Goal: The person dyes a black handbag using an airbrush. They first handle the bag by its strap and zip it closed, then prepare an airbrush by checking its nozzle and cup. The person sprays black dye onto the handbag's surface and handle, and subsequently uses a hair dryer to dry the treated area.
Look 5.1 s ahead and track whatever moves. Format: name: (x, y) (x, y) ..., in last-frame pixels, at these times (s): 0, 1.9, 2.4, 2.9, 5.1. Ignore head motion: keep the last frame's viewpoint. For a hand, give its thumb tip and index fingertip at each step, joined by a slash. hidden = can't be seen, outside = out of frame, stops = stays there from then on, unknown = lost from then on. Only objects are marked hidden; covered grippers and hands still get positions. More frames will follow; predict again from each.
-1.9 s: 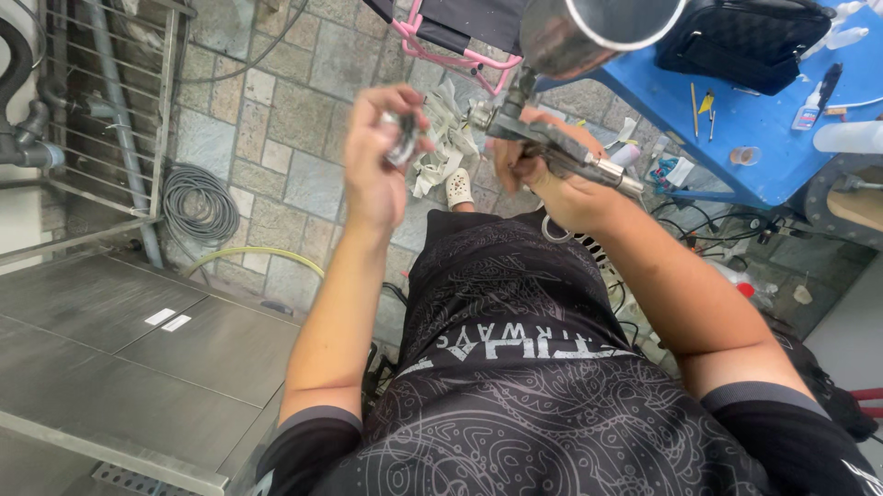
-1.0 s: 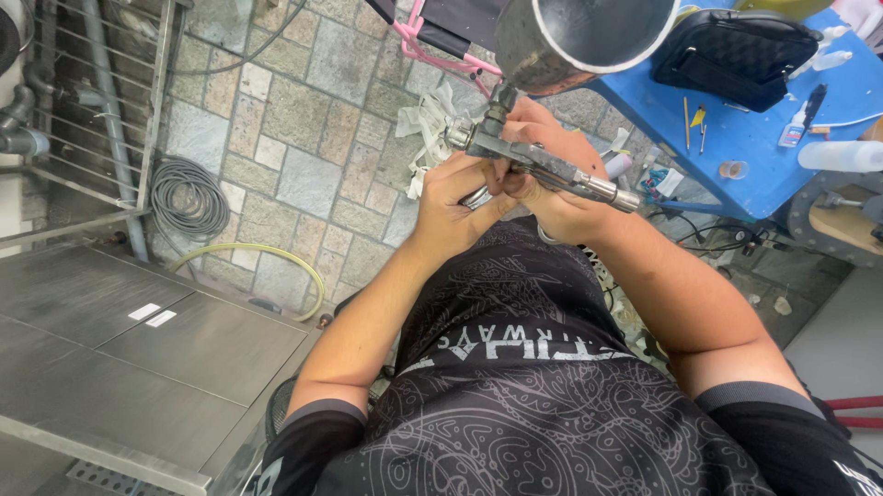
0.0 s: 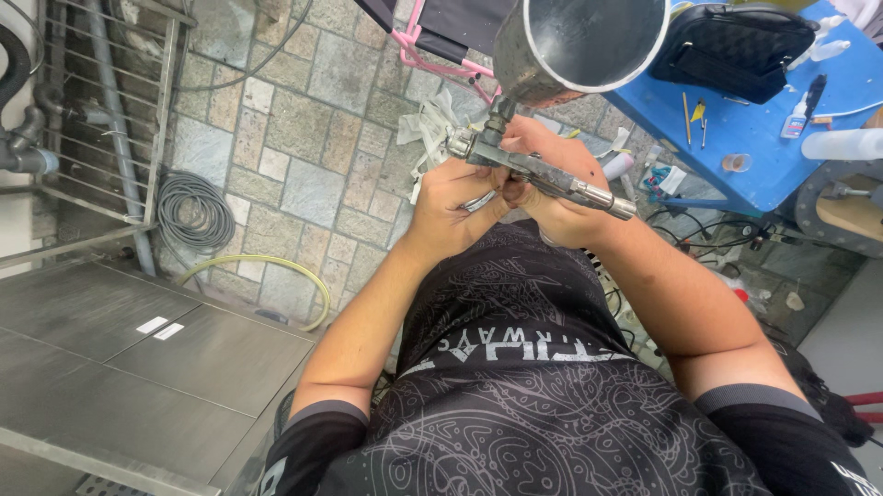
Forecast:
metal airbrush spray gun: (510, 154) (500, 220) (514, 197) (556, 209) outside
round metal airbrush cup lid: (479, 201) hidden outside outside hidden
right hand: (502, 186)/(496, 159) (502, 249)/(494, 214) (510, 223)/(512, 199) (562, 214)/(557, 164) outside

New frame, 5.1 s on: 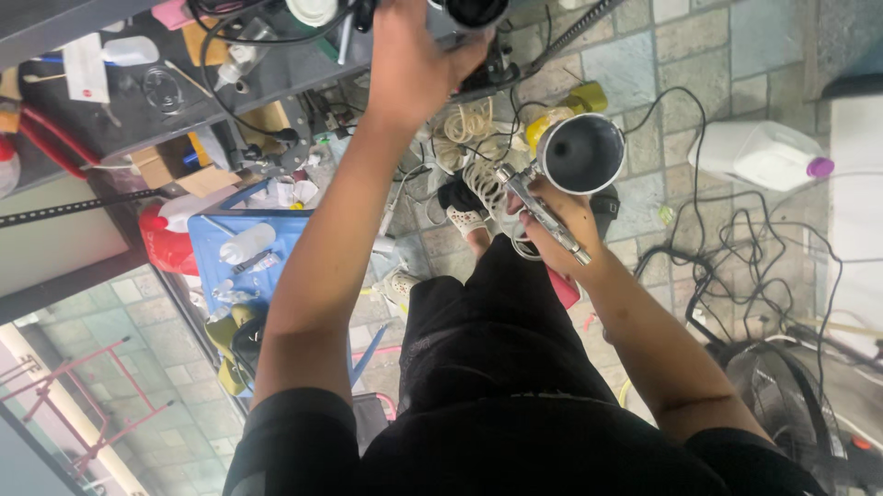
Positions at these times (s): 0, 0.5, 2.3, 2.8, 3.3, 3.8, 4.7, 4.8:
metal airbrush spray gun: (538, 204) (513, 217) (574, 263) (609, 274) (578, 272) (582, 267) (556, 252) (578, 255)
round metal airbrush cup lid: hidden hidden hidden hidden (563, 119) (697, 209) (677, 139) (675, 132)
clear plastic cup of black dye: (473, 11) (508, 127) hidden hidden hidden hidden hidden hidden
left hand: (478, 46)/outside (467, 170)/(477, 60) unknown
right hand: (529, 211)/(518, 203) (497, 210)/(492, 185) (564, 264)/(557, 255) (592, 272)/(589, 266) (570, 272)/(569, 260) (550, 245)/(541, 243) (526, 256)/(514, 236) (540, 217)/(536, 197)

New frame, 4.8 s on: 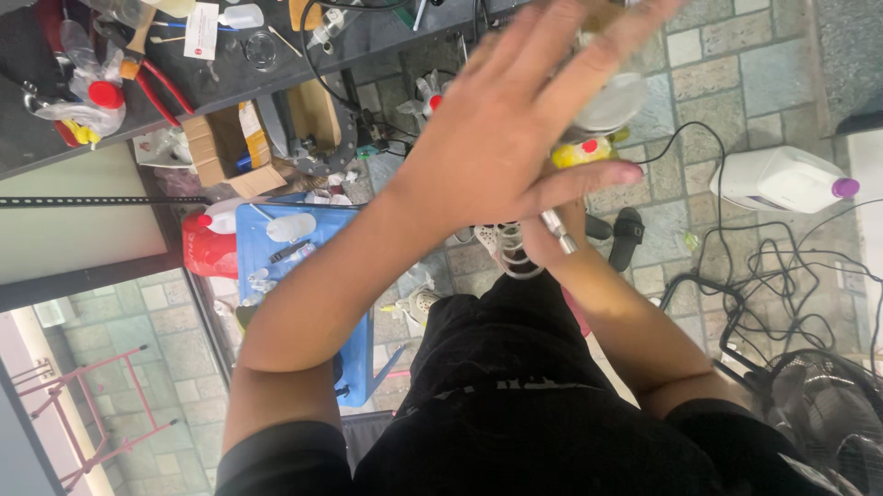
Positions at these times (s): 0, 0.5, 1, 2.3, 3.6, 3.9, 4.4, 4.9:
metal airbrush spray gun: (552, 218) outside outside hidden outside outside (445, 174) (386, 263)
round metal airbrush cup lid: (613, 102) hidden hidden hidden hidden outside (493, 81) (385, 205)
black quilted handbag: (314, 337) (314, 337) (314, 337) (314, 337) (314, 337) (314, 337) (314, 337) (208, 393)
left hand: (626, 175)/(628, 36) (398, 229)/(399, 226) (394, 220)/(396, 223) (405, 222)/(404, 225) (396, 240)/(395, 245) (400, 265)/(394, 266) (301, 343)/(295, 346) (294, 354)/(271, 351)
right hand: (515, 190)/(509, 174) outside outside unknown

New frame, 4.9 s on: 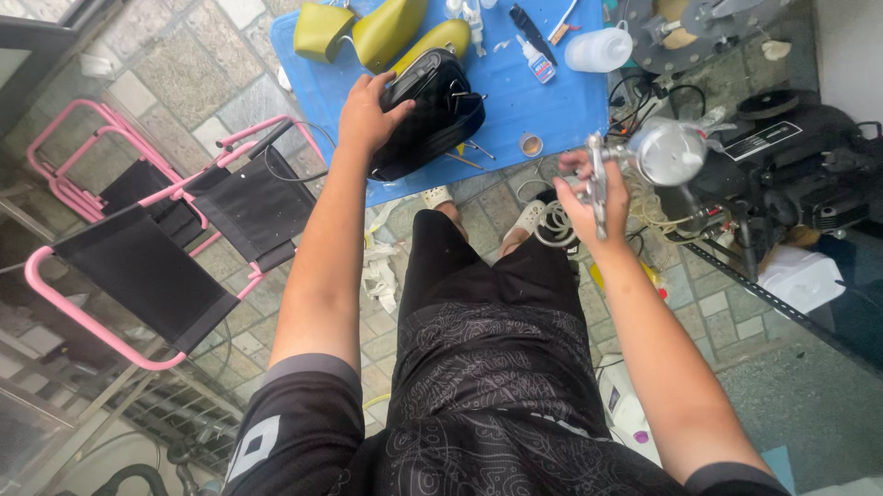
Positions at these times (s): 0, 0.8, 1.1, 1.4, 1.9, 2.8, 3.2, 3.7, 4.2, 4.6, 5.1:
metal airbrush spray gun: (602, 176) (503, 94) (502, 101) (504, 104) (499, 113) (490, 148) (490, 148) (498, 148) (510, 162) (490, 166) (488, 168)
round metal airbrush cup lid: (672, 153) (545, 56) (542, 66) (545, 69) (530, 76) (547, 140) (546, 136) (561, 136) (569, 159) (549, 158) (542, 164)
black quilted handbag: (425, 113) (428, 100) (430, 101) (435, 97) (436, 95) (447, 93) (452, 100) (455, 106) stops
left hand: (410, 103)/(392, 74) (440, 142)/(427, 121) (442, 147)/(429, 127) (442, 149)/(429, 131) (443, 155)/(423, 126) (430, 169)/(432, 121) (425, 191)/(428, 155) (431, 197)/(432, 162) stops
right hand: (558, 179)/(582, 171) (481, 122)/(488, 89) (479, 126)/(489, 95) (483, 127)/(493, 106) (476, 133)/(485, 104) (457, 157)/(476, 144) (453, 165)/(474, 146) (462, 164)/(482, 146) (477, 172)/(496, 153) (454, 175)/(475, 164) (450, 176)/(473, 166)

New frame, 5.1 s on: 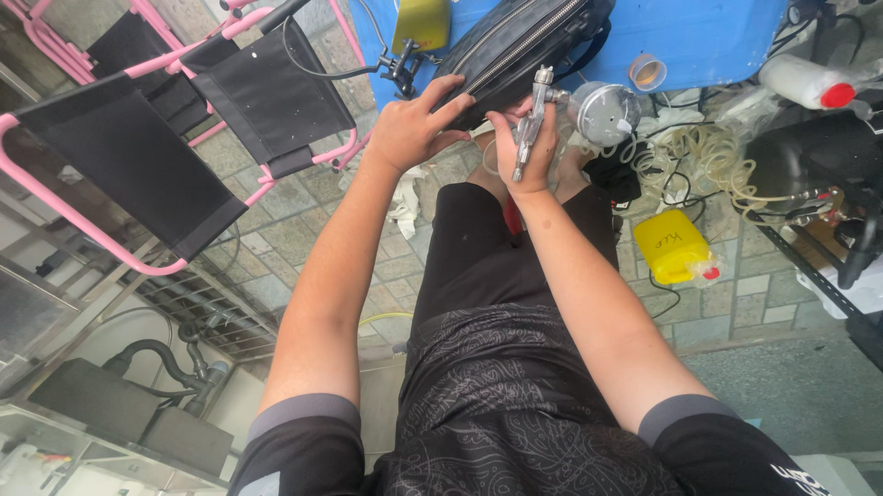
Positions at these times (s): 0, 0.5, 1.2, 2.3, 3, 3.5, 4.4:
metal airbrush spray gun: (538, 110) (535, 109) (516, 120) (546, 52) (545, 75) (636, 340) outside
round metal airbrush cup lid: (610, 116) (613, 111) (577, 110) (606, 30) (633, 38) outside outside
black quilted handbag: (521, 52) (511, 52) (486, 55) (468, 59) (466, 104) (390, 322) outside
left hand: (466, 138)/(467, 97) (467, 134)/(462, 100) (495, 87)/(493, 80) (481, 123)/(467, 96) (442, 123)/(473, 104) outside/(489, 325) outside
right hand: (488, 115)/(519, 107) (488, 114)/(518, 109) (490, 127)/(503, 121) (508, 70)/(541, 12) (503, 98)/(525, 69) (529, 375)/(592, 344) outside

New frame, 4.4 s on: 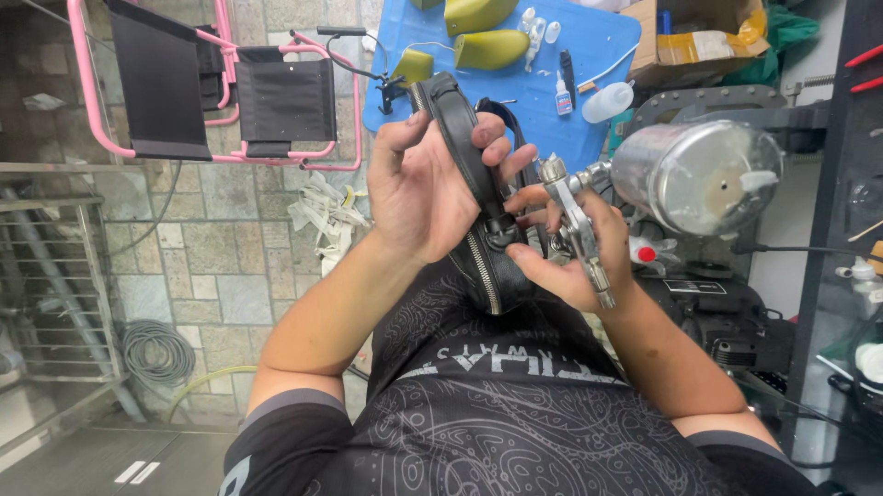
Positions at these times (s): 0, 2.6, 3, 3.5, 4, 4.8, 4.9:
metal airbrush spray gun: (577, 214) (490, 139) (488, 113) (473, 106) (463, 151) (453, 114) (453, 123)
black quilted handbag: (476, 200) (351, 66) (360, 75) (362, 72) (358, 77) (349, 77) (348, 78)
left hand: (409, 113)/(480, 138) (131, 18)/outside (132, 29)/outside (133, 34)/outside (141, 34)/outside (141, 35)/outside (142, 34)/outside
right hand: (516, 249)/(551, 216) (476, 180)/(471, 182) (470, 146)/(465, 159) (456, 132)/(465, 138) (452, 180)/(454, 189) (441, 142)/(448, 147) (440, 151)/(444, 155)

